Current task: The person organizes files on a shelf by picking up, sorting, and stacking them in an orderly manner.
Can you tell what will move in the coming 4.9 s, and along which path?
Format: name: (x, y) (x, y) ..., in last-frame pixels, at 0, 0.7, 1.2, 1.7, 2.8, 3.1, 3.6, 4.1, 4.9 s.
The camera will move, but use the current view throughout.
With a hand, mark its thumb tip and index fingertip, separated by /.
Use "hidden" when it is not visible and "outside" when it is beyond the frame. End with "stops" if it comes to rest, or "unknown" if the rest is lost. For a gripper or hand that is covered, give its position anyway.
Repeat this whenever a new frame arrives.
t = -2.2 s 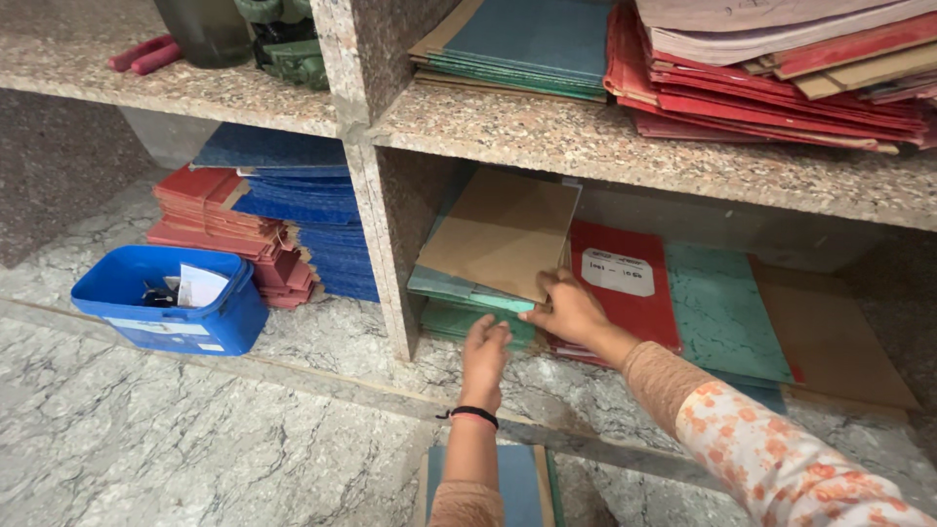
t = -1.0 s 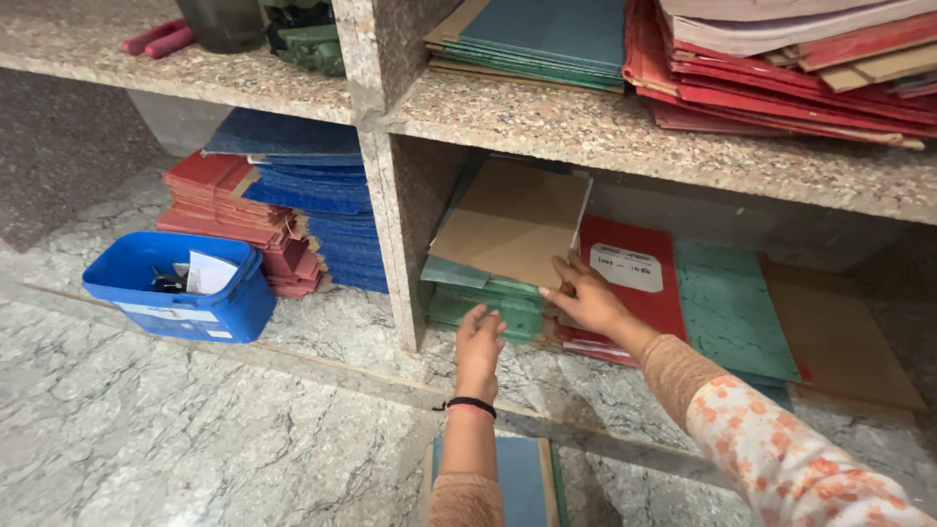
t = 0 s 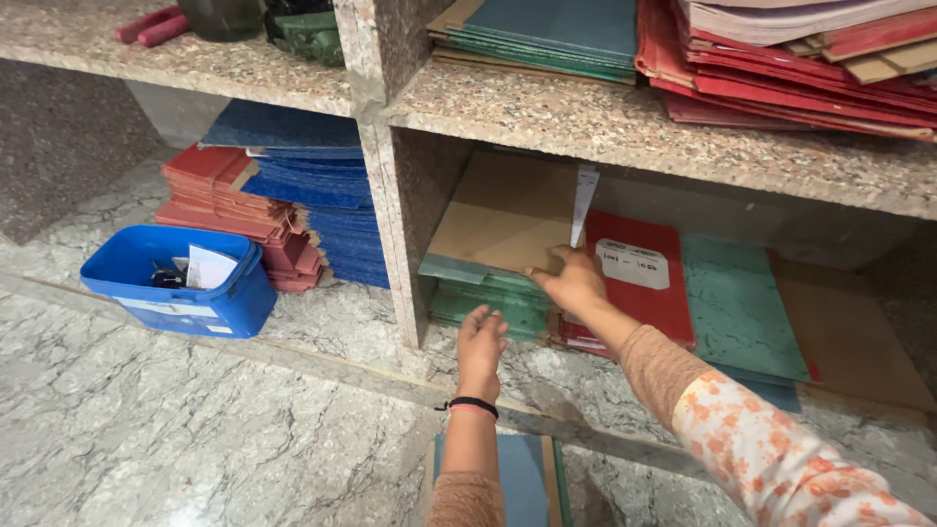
brown folder: (508, 212) (504, 216) (505, 212) (503, 216) (570, 220) (547, 235) (591, 247) (714, 279) (867, 306)
left hand: (496, 317)/(489, 307) (490, 318)/(484, 309) (481, 316)/(477, 308) (483, 319)/(479, 311) (508, 320)/(505, 312) (487, 301)/(510, 295) (556, 299)/(558, 289) (687, 333)/(695, 328) (686, 368)/(685, 354)
right hand: (529, 273)/(551, 250) (539, 228)/(541, 231) (517, 241)/(538, 239) (546, 234)/(547, 242) (634, 245)/(623, 246) (638, 243)/(623, 244) (712, 269)/(686, 284) (795, 300)/(776, 304) outside

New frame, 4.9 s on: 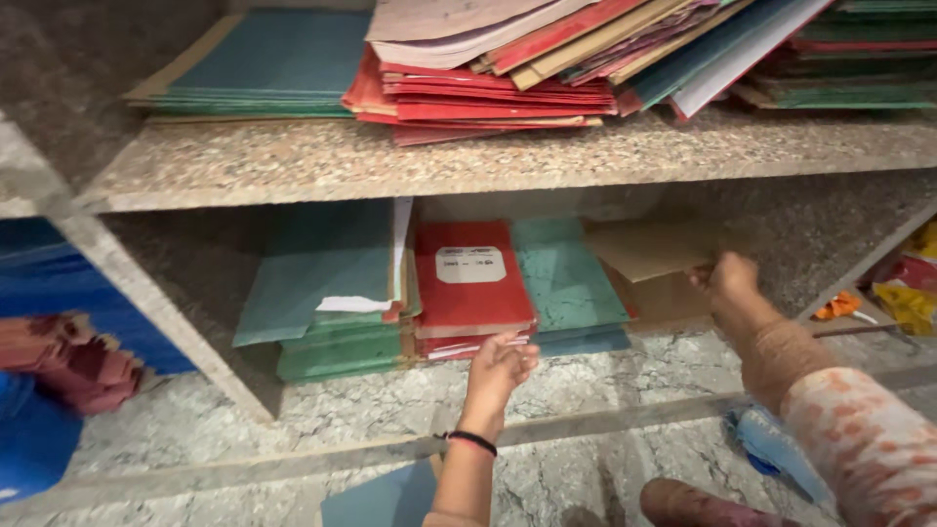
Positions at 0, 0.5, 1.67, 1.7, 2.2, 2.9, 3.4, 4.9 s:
brown folder: (656, 246) (659, 284) stops
blue folder with tan spine: (384, 501) (384, 501) (384, 501) (384, 501) (384, 501) (384, 501) outside (383, 443)
left hand: (517, 349)/(517, 335) (513, 370)/(513, 355) (503, 367)/(502, 356) (502, 367)/(501, 356) (459, 376)/(458, 359) (328, 382)/(325, 368) (318, 502)/(323, 512) (309, 429)/(316, 446)
right hand: (719, 247)/(705, 245) (674, 332)/(670, 332) (631, 337)/(629, 321) (631, 337)/(630, 320) (606, 341)/(629, 337) (453, 427)/(445, 397) (409, 460)/(428, 468) (408, 359)/(418, 359)

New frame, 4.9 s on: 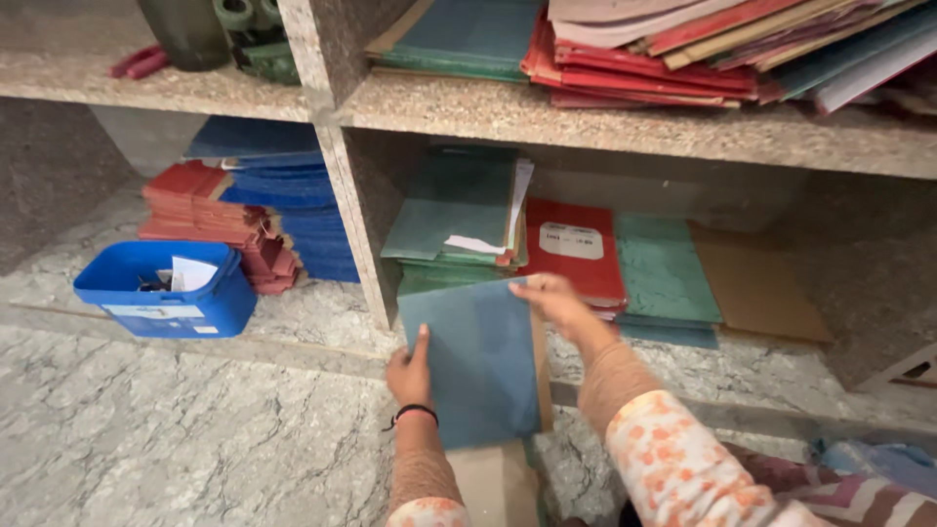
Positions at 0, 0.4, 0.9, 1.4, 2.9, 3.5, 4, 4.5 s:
blue folder with tan spine: (476, 362) (526, 311) (629, 285) (726, 296) (664, 265) stops
left hand: (425, 331)/(423, 351) (485, 260)/(464, 272) (547, 243)/(512, 228) (558, 254)/(538, 242) (581, 293)/(567, 287) (591, 289)/(579, 279) (575, 246)/(564, 230) (612, 120)/(602, 94)
right hand: (513, 290)/(520, 294) (572, 278)/(584, 270) (678, 265)/(674, 264) (758, 301)/(748, 303) (685, 283)/(685, 296) (630, 280)/(622, 290) (556, 296)/(540, 274) (601, 114)/(597, 108)

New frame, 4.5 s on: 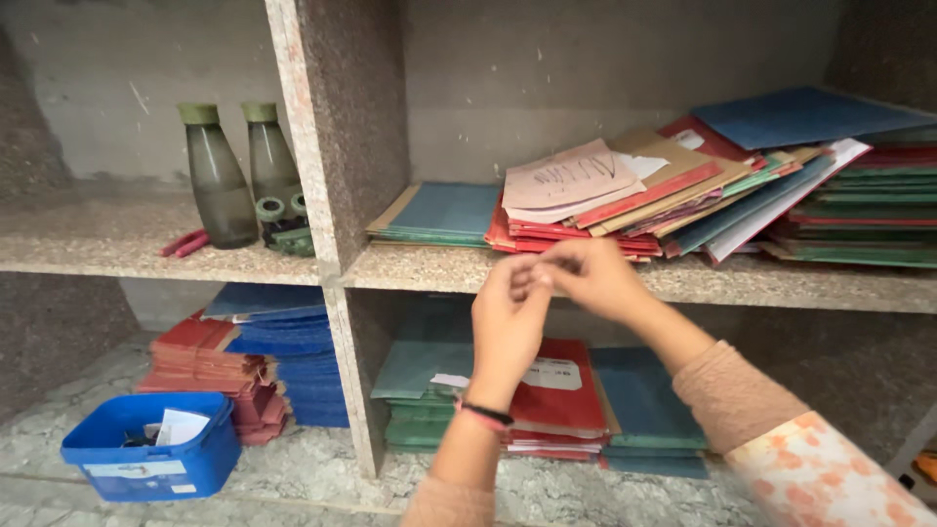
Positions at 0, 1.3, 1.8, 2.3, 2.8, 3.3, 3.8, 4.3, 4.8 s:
bundle of green folders with tan spines: (436, 220) (436, 220) (436, 220) (436, 220) (436, 220) (436, 220) (436, 220) (417, 212) (419, 209)
blue folder with tan spine: (442, 209) (442, 209) (442, 209) (442, 209) (442, 209) (442, 209) (442, 209) (423, 203) (426, 201)
left hand: (546, 278)/(538, 260) (465, 253)/(453, 230) (426, 249)/(411, 233) (422, 314)/(415, 260) (428, 309)/(417, 256) (424, 312)/(416, 256) (414, 329)/(417, 256) (426, 319)/(415, 255) (419, 327)/(417, 256)
right hand: (542, 271)/(539, 266) (555, 218)/(553, 195) (519, 209)/(532, 194) (443, 238)/(433, 228) (430, 238)/(412, 222) (428, 250)/(417, 247) (428, 248)/(426, 241) (427, 229)/(423, 219) (425, 241)/(419, 234)

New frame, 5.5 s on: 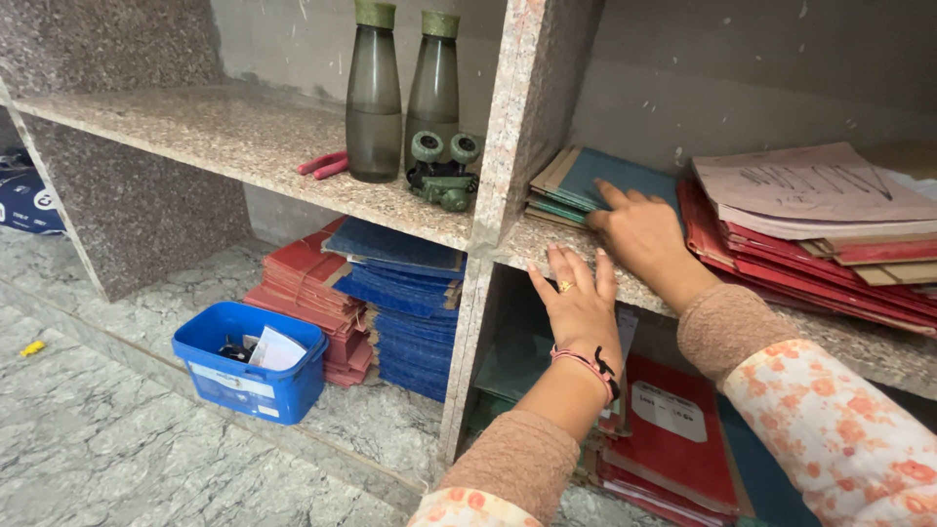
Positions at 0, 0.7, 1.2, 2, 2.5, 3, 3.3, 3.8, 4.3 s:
bundle of green folders with tan spines: (597, 187) (596, 186) (594, 188) (599, 190) (599, 186) (598, 178) (598, 178) (600, 175) (602, 169)
left hand: (586, 334)/(599, 246) (598, 305)/(600, 242) (600, 301)/(600, 240) (600, 304)/(603, 243) (604, 301)/(605, 240) (602, 304)/(603, 237) (604, 306)/(605, 240) (599, 315)/(603, 239) (594, 319)/(603, 236)
right hand: (602, 235)/(598, 226) (597, 232)/(595, 222) (608, 235)/(595, 222) (601, 237)/(600, 232) (599, 231)/(598, 224) (601, 211)/(590, 193) (605, 211)/(587, 178) (601, 203)/(600, 192) (603, 196)/(617, 194)

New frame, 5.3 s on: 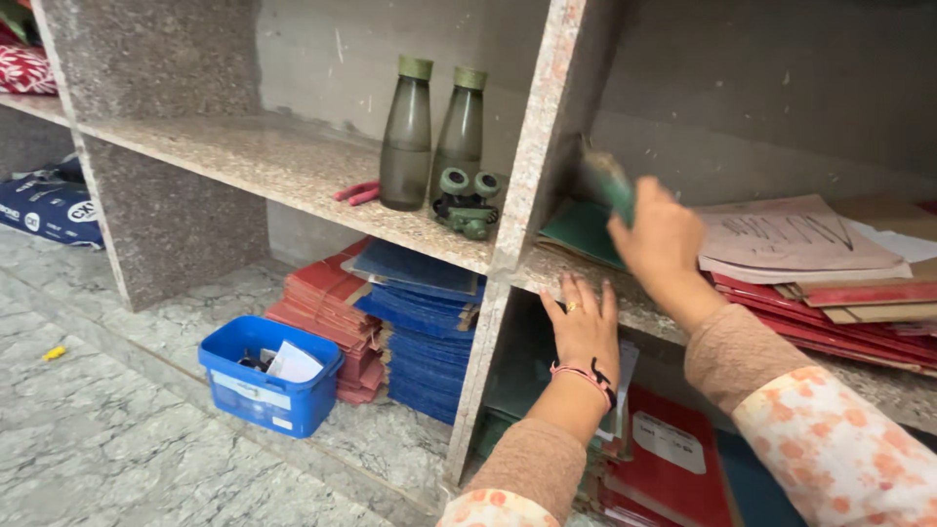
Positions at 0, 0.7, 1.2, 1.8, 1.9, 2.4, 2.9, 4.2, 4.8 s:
bundle of green folders with tan spines: (606, 181) (653, 268) (679, 312) (656, 344) (649, 351) (528, 446) outside outside outside
blue folder with tan spine: (615, 179) (668, 262) (692, 307) (664, 337) (657, 346) (540, 445) outside outside outside
left hand: (604, 328)/(602, 274) (536, 224)/(571, 260) (645, 326)/(635, 319) (644, 396)/(628, 373) (640, 419)/(627, 393) (513, 519)/(509, 516) outside outside outside
right hand: (614, 216)/(643, 200) (674, 350)/(702, 320) (682, 430)/(700, 399) (713, 375)/(702, 389) (704, 376)/(691, 394) (574, 443)/(551, 444) outside outside outside

